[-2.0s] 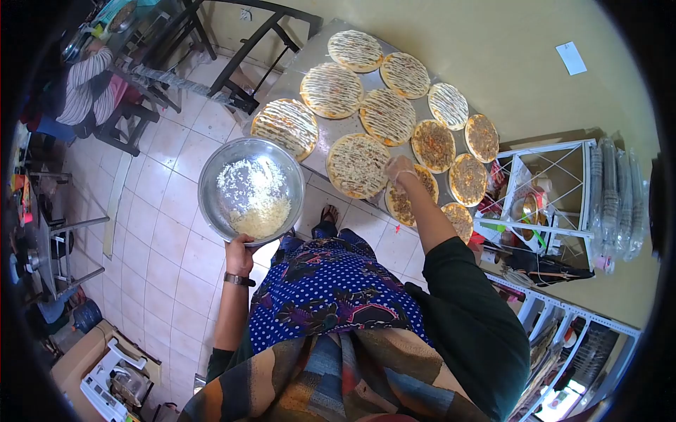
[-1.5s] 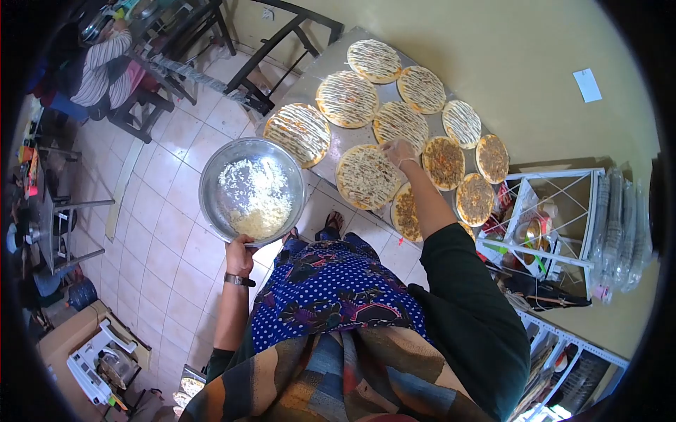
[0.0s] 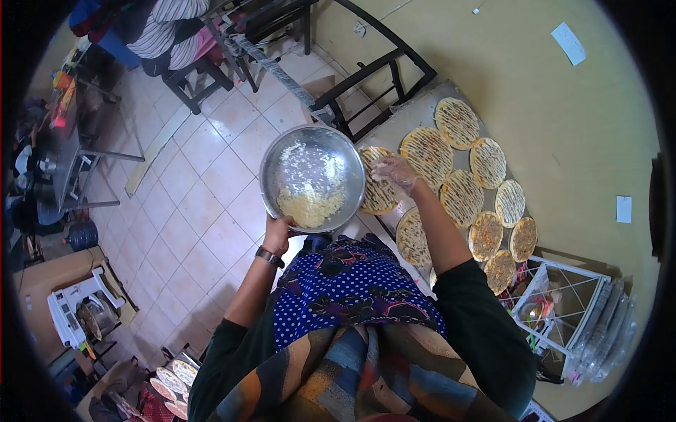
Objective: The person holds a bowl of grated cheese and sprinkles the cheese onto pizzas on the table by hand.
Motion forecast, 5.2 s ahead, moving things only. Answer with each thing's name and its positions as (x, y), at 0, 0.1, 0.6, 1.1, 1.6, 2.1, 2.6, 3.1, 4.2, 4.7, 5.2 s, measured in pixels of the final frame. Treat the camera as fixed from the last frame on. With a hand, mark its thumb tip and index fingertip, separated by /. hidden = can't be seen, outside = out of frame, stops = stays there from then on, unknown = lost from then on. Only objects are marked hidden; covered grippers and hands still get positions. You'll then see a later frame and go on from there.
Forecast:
steel bowl of grated cheese: (313, 179) (302, 175) (277, 175) (308, 209) (321, 215) (290, 203) (291, 185) (308, 175) (305, 209) (297, 206) (292, 195)
left hand: (294, 223)/(290, 203) (284, 218)/(280, 199) (262, 214)/(260, 200) (289, 239)/(280, 218) (301, 244)/(290, 221) (279, 238)/(274, 223) (278, 228)/(275, 213) (294, 223)/(289, 204) (290, 243)/(277, 223) (287, 241)/(276, 223) (285, 239)/(276, 224)
right hand: (374, 172)/(371, 168) (381, 173)/(378, 168) (372, 157)/(368, 157) (366, 188)/(363, 186) (378, 173)/(375, 170) (399, 177)/(396, 174) (337, 180)/(333, 176) (313, 211)/(317, 201) (357, 156)/(355, 156) (329, 193)/(325, 193) (289, 230)/(293, 215)

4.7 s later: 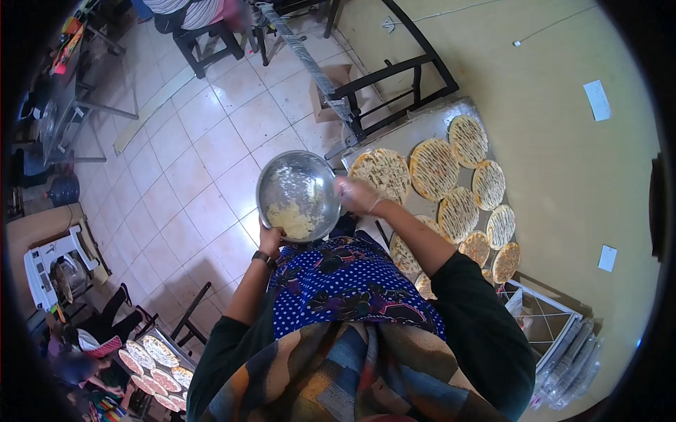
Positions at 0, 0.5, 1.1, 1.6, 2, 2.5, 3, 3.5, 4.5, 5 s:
steel bowl of grated cheese: (299, 196) (298, 186) (297, 180) (318, 206) (314, 205) (289, 189) (367, 185) (411, 191) (444, 187) (424, 159)
left hand: (283, 232)/(273, 211) (284, 232)/(276, 214) (282, 225)/(275, 206) (296, 236)/(287, 214) (296, 235)/(288, 220) (271, 228)/(272, 220) (326, 219)/(328, 202) (372, 211)/(375, 208) (415, 203)/(414, 190) (394, 186)/(394, 172)
right hand: (339, 192)/(334, 190) (289, 223)/(294, 206) (378, 178)/(374, 174) (381, 199)/(378, 198) (412, 188)/(409, 186) (391, 171)/(389, 167) (348, 214)/(349, 207) (389, 212)/(390, 207) (464, 211)/(461, 207) (478, 216)/(476, 213)

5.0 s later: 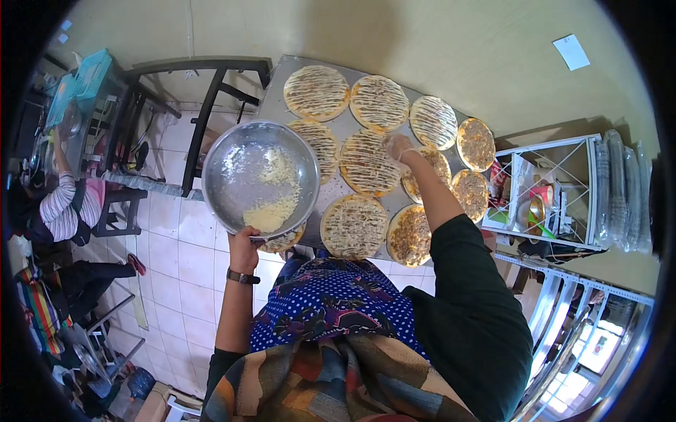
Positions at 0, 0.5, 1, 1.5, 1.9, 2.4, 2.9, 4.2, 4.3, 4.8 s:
steel bowl of grated cheese: (261, 179) (224, 205) (219, 213) (220, 216) (223, 215) (239, 216) (279, 207) (269, 190) (272, 191) (259, 194)
left hand: (255, 231)/(248, 217) (229, 256)/(222, 243) (225, 263)/(219, 250) (226, 267)/(223, 252) (227, 266)/(224, 254) (239, 267)/(235, 254) (264, 257)/(252, 237) (261, 240)/(255, 226) (263, 240)/(257, 224) (253, 245)/(245, 228)
right hand: (386, 148)/(384, 145) (378, 152)/(375, 150) (362, 138)/(358, 139) (376, 175)/(373, 175) (389, 165)/(391, 162) (381, 143)/(380, 140) (290, 210)/(285, 205) (292, 192)/(290, 191) (331, 174)/(329, 173) (401, 144)/(402, 144)

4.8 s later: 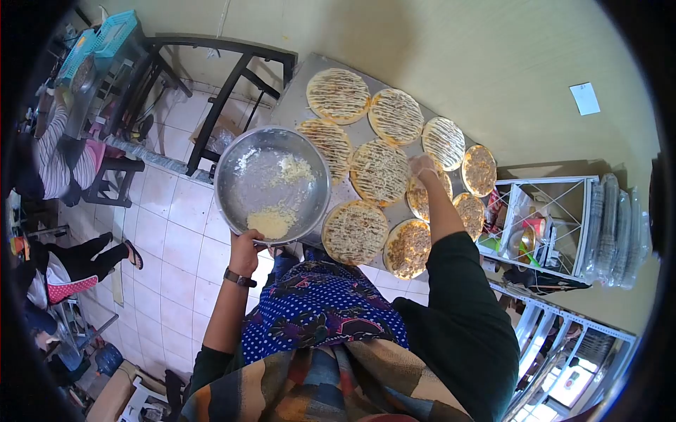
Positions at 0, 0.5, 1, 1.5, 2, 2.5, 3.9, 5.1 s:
steel bowl of grated cheese: (272, 185) (258, 194) (260, 198) (263, 198) (295, 205) (237, 221) (243, 206) (202, 129)
left hand: (259, 235)/(252, 217) (250, 243)/(244, 229) (250, 247)/(246, 234) (249, 246)/(248, 234) (270, 249)/(258, 225) (223, 258)/(210, 230) (227, 256)/(227, 240) (176, 171)/(177, 163)
right hand: (412, 160)/(412, 160) (378, 141)/(376, 141) (397, 150)/(399, 151) (391, 187)/(392, 184) (279, 225)/(265, 214) (256, 252)/(239, 246) (359, 153)/(357, 149) (414, 172)/(413, 174)

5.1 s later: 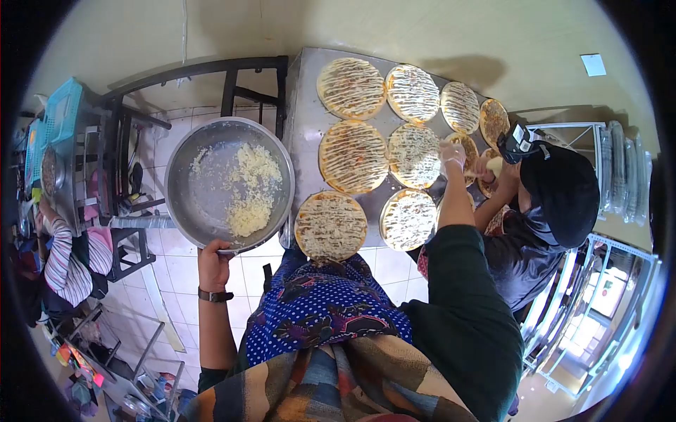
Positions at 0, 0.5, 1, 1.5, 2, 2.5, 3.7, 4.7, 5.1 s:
steel bowl of grated cheese: (229, 185) (255, 168) (310, 173) (294, 172) (287, 167) (255, 169) (228, 192) (237, 192) (272, 189)
left hand: (224, 242)/(220, 232) (241, 225)/(238, 211) (284, 223)/(270, 195) (281, 227)/(252, 197) (273, 219)/(260, 197) (249, 224)/(235, 206) (228, 246)/(214, 229) (234, 247)/(221, 226) (258, 242)/(246, 219)
right hand: (441, 143)/(440, 145) (434, 138)/(431, 138) (305, 174)/(302, 163) (275, 213)/(281, 198) (329, 159)/(325, 157) (362, 130)/(358, 130) (375, 128)/(378, 128) (359, 166)/(355, 159) (290, 210)/(283, 157)

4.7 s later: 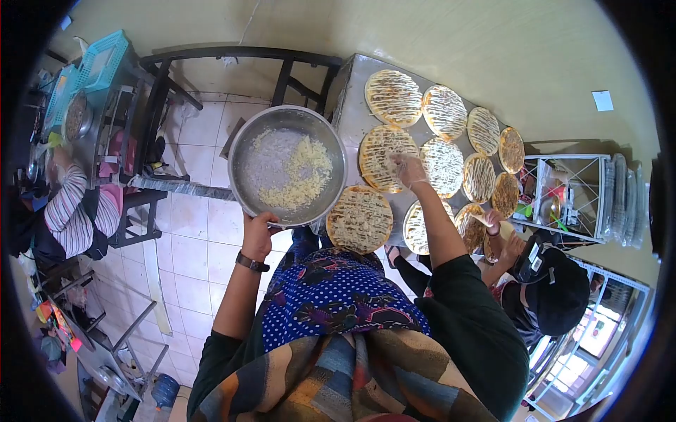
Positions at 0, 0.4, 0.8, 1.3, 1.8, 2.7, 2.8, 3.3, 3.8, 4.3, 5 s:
steel bowl of grated cheese: (287, 166) (324, 168) (331, 174) (333, 175) (335, 179) (327, 173) (320, 169) (298, 168) (293, 169) (300, 176) (326, 179)
left hand: (274, 217)/(263, 196) (301, 215)/(291, 192) (307, 219)/(295, 198) (307, 219)/(297, 199) (310, 225)/(299, 200) (306, 220)/(296, 198) (301, 219)/(290, 196) (283, 219)/(271, 199) (280, 220)/(267, 200) (284, 225)/(272, 204) (304, 226)/(293, 203)
right hand: (396, 166)/(393, 160) (345, 185)/(347, 136) (333, 169)/(330, 160) (326, 185)/(318, 162) (320, 179)/(321, 177) (351, 180)/(347, 175) (380, 161)/(377, 158) (414, 137)/(412, 136) (385, 133)/(381, 132) (388, 168)/(383, 170) (357, 180)/(353, 178)

